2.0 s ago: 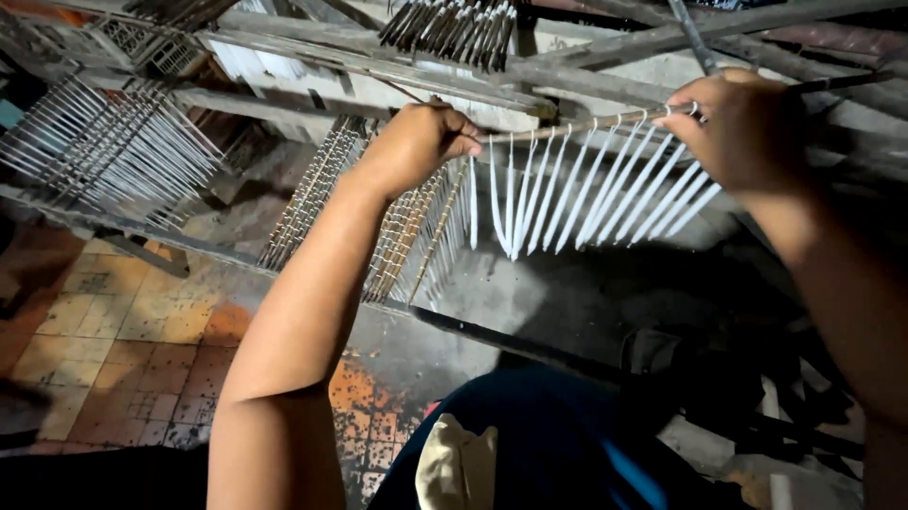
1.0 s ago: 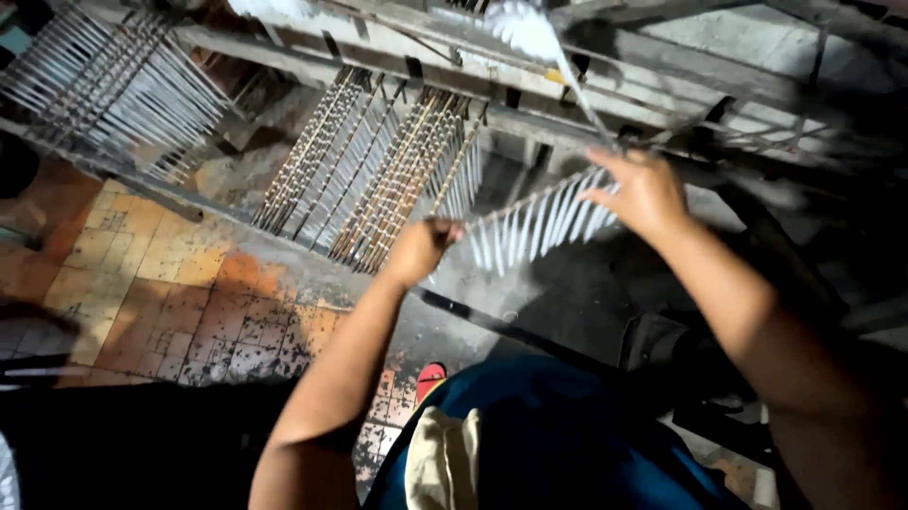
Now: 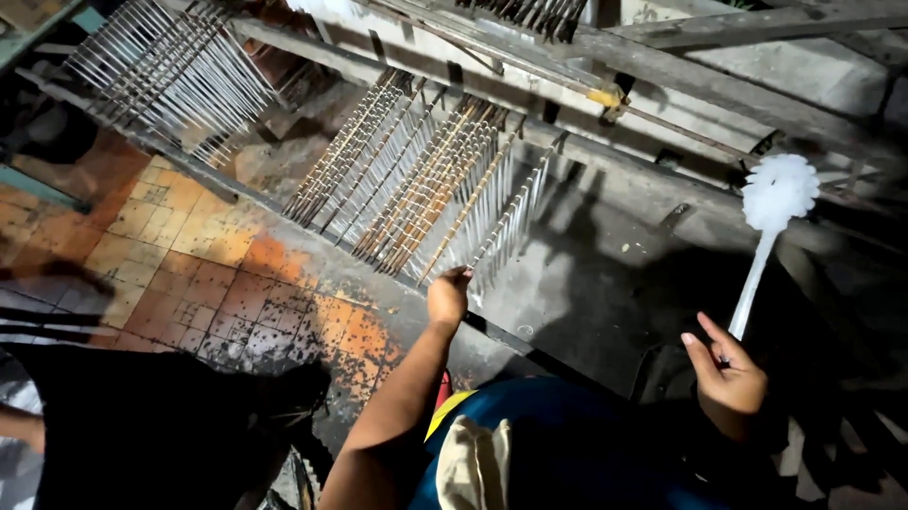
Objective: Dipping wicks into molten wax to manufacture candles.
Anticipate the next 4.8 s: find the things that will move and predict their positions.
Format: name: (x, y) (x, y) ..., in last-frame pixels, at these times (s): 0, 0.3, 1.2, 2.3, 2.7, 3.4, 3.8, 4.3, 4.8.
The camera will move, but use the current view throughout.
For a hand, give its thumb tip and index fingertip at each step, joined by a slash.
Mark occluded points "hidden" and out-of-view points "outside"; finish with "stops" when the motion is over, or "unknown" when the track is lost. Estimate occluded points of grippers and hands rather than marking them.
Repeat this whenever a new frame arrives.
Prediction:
light wooden rod with hanging white candles: (471, 201) (471, 201) (471, 201) (471, 201) (471, 201) (475, 192) (422, 117) (247, 208) outside
wax-coated pasta spoon: (763, 248) (762, 251) (761, 267) (760, 259) (711, 249) (750, 272) (833, 75) outside outside
left hand: (470, 272)/(467, 268) (469, 269)/(466, 267) (470, 278)/(473, 276) (360, 244)/(366, 240) (337, 237)/(347, 260) (448, 244)/(460, 217) (359, 137)/(372, 122) (65, 252)/(98, 209) outside
right hand: (691, 336)/(705, 314) (691, 338)/(704, 315) (689, 348)/(704, 327) (687, 340)/(697, 322) (642, 325)/(650, 309) (663, 353)/(671, 338) (751, 222)/(751, 202) (411, 26)/outside outside

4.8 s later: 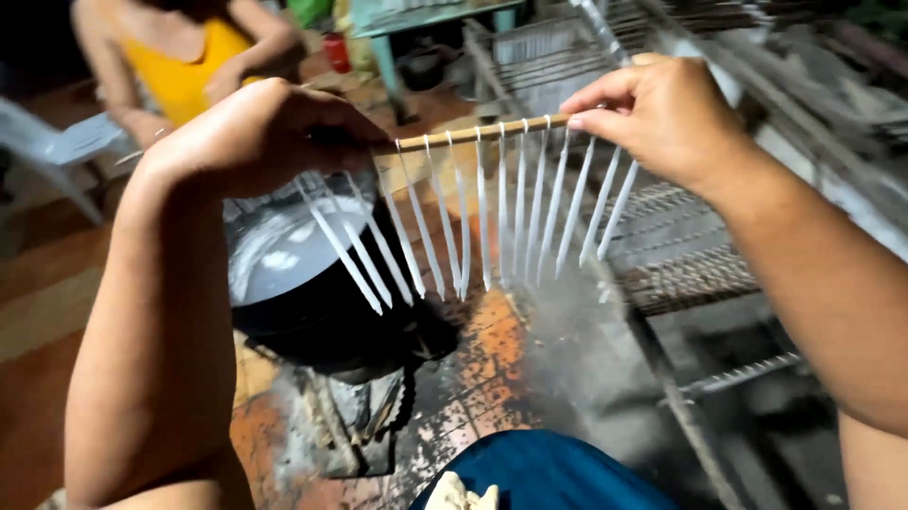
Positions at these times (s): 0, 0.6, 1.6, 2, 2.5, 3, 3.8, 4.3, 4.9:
light wooden rod with hanging white candles: (461, 191) (265, 221) (243, 132) (230, 117) (215, 117) (212, 139) (275, 215) (322, 265) (323, 266)
wax-coated pasta spoon: (602, 31) (362, 73) (291, 16) (367, 35) (444, 54) (448, 116) (459, 135) (473, 158) (485, 174)
left hand: (361, 162)/(382, 143) (152, 210)/(181, 187) (206, 109)/(209, 108) (197, 113)/(191, 121) (175, 140)/(173, 145) (195, 167)/(190, 171) (265, 237)/(265, 242) (311, 279)/(313, 284) (315, 283)/(313, 286)
right hand: (572, 121)/(568, 103) (372, 151)/(376, 133) (303, 68)/(303, 57) (289, 87)/(269, 47) (431, 104)/(429, 96) (446, 186)/(445, 182) (454, 202)/(452, 200) (462, 219)/(463, 212) (472, 235)/(475, 229)

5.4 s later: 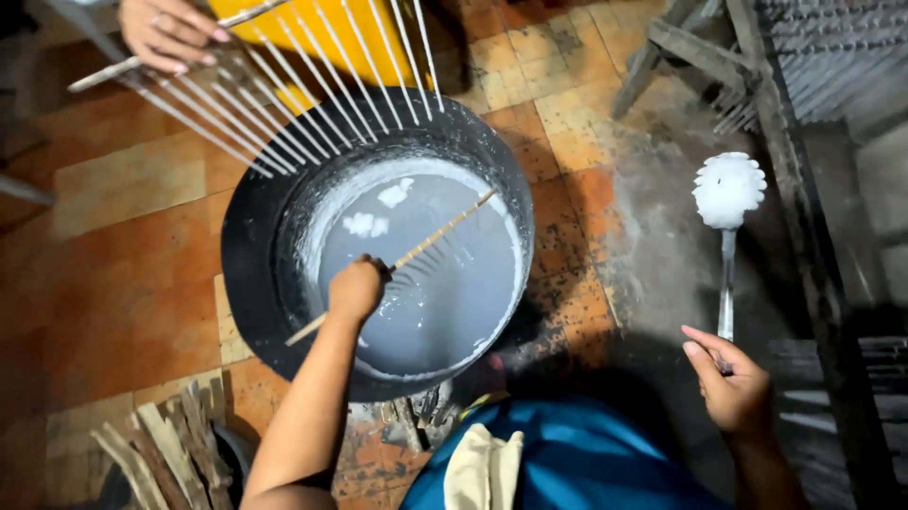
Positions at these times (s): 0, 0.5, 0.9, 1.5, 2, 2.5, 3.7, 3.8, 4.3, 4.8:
light wooden rod with hanging white candles: (404, 269) (355, 221) (303, 211) (296, 218) (472, 203) (791, 420) outside outside outside outside
wax-coated pasta spoon: (728, 248) (739, 233) (747, 232) (763, 237) (872, 350) outside outside outside outside outside
left hand: (384, 273)/(384, 274) (285, 224)/(266, 216) (136, 191)/(123, 185) (112, 183)/(99, 197) (372, 167)/(346, 137) (796, 401)/(768, 332) outside outside outside outside
right hand: (691, 348)/(688, 328) (708, 336)/(702, 316) (718, 331)/(710, 312) (734, 342)/(727, 322) (802, 446)/(794, 421) outside outside outside outside outside

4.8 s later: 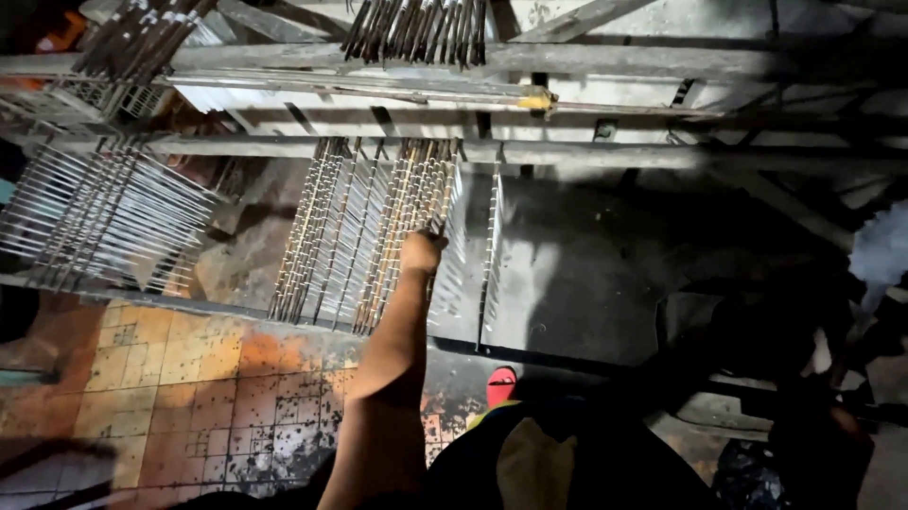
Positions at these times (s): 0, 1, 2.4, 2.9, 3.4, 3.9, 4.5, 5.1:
thin wooden rod with hanging white candles: (340, 234) (340, 234) (268, 219) (192, 399) outside outside outside outside
wax-coated pasta spoon: (872, 290) hidden (701, 229) (542, 206) (223, 491) outside outside outside
left hand: (448, 240)/(438, 241) (450, 249)/(442, 253) (210, 223)/(201, 235) (103, 464)/(94, 446) outside outside outside outside
right hand: (790, 400)/(783, 379) (778, 384)/(776, 380) (668, 329)/(659, 308) (556, 312)/(546, 303) outside outside outside outside

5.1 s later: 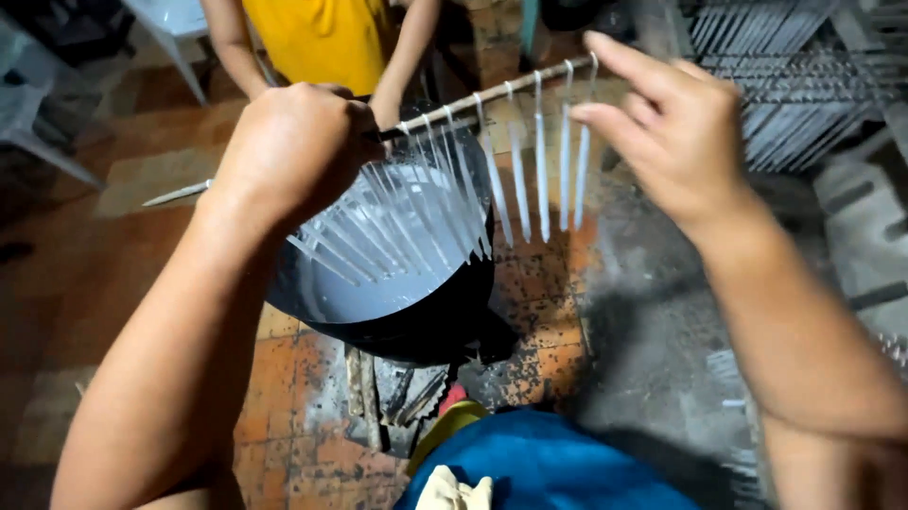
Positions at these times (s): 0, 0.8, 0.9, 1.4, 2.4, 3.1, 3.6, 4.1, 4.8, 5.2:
thin wooden rod with hanging white candles: (426, 170) (378, 205) (387, 234) (400, 256) (335, 158) (268, 61) (275, 49) (295, 76) (365, 197) (379, 233)
wax-coated pasta spoon: (637, 209) (673, 195) (664, 210) (670, 242) (685, 232) (673, 221) (668, 215) (659, 217) (654, 218) (650, 224)
left hand: (378, 146)/(349, 138) (355, 209)/(343, 211) (371, 239)/(361, 242) (387, 252)/(384, 254) (304, 143)/(288, 147) outside outside (229, 25)/(219, 12) (341, 195)/(330, 200) (366, 232)/(361, 234)
right hand: (573, 112)/(595, 43) (633, 282)/(645, 266) (626, 287)/(636, 270) (621, 319)/(637, 301) (643, 311)/(652, 294) (639, 298)/(646, 284) (634, 292)/(641, 276) (629, 290)/(634, 274) (624, 289)/(629, 276) (617, 295)/(627, 281)

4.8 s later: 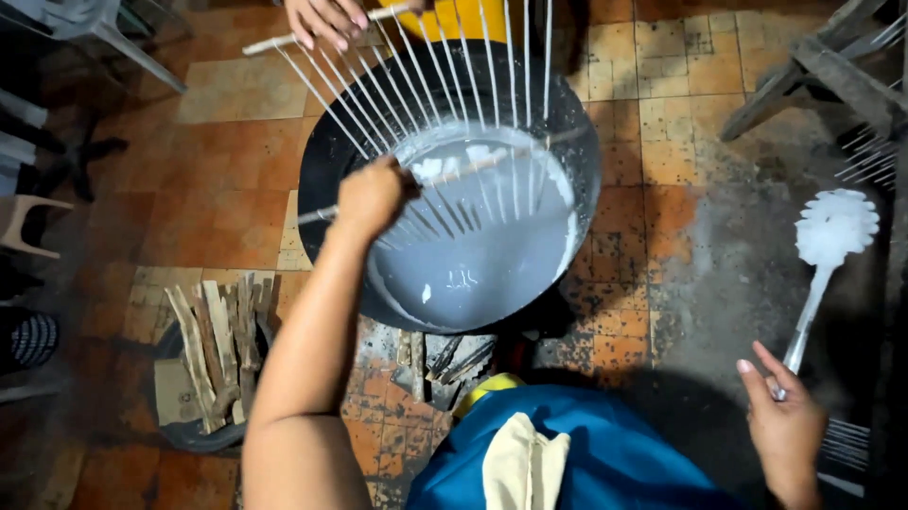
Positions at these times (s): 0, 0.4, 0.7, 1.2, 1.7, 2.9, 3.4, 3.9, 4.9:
thin wooden rod with hanging white candles: (447, 191) (453, 214) (457, 207) (453, 198) (423, 189) (502, 269) outside outside outside
wax-coated pasta spoon: (819, 283) (805, 282) (802, 300) (797, 337) outside hidden outside outside outside
left hand: (420, 187)/(407, 189) (439, 212)/(433, 211) (445, 204)/(441, 206) (441, 201)/(439, 204) (414, 169)/(401, 166) (513, 233)/(511, 195) outside outside outside
right hand: (747, 363)/(756, 343) (733, 361)/(749, 344) (726, 374)/(743, 360) (705, 403)/(729, 392) outside unknown

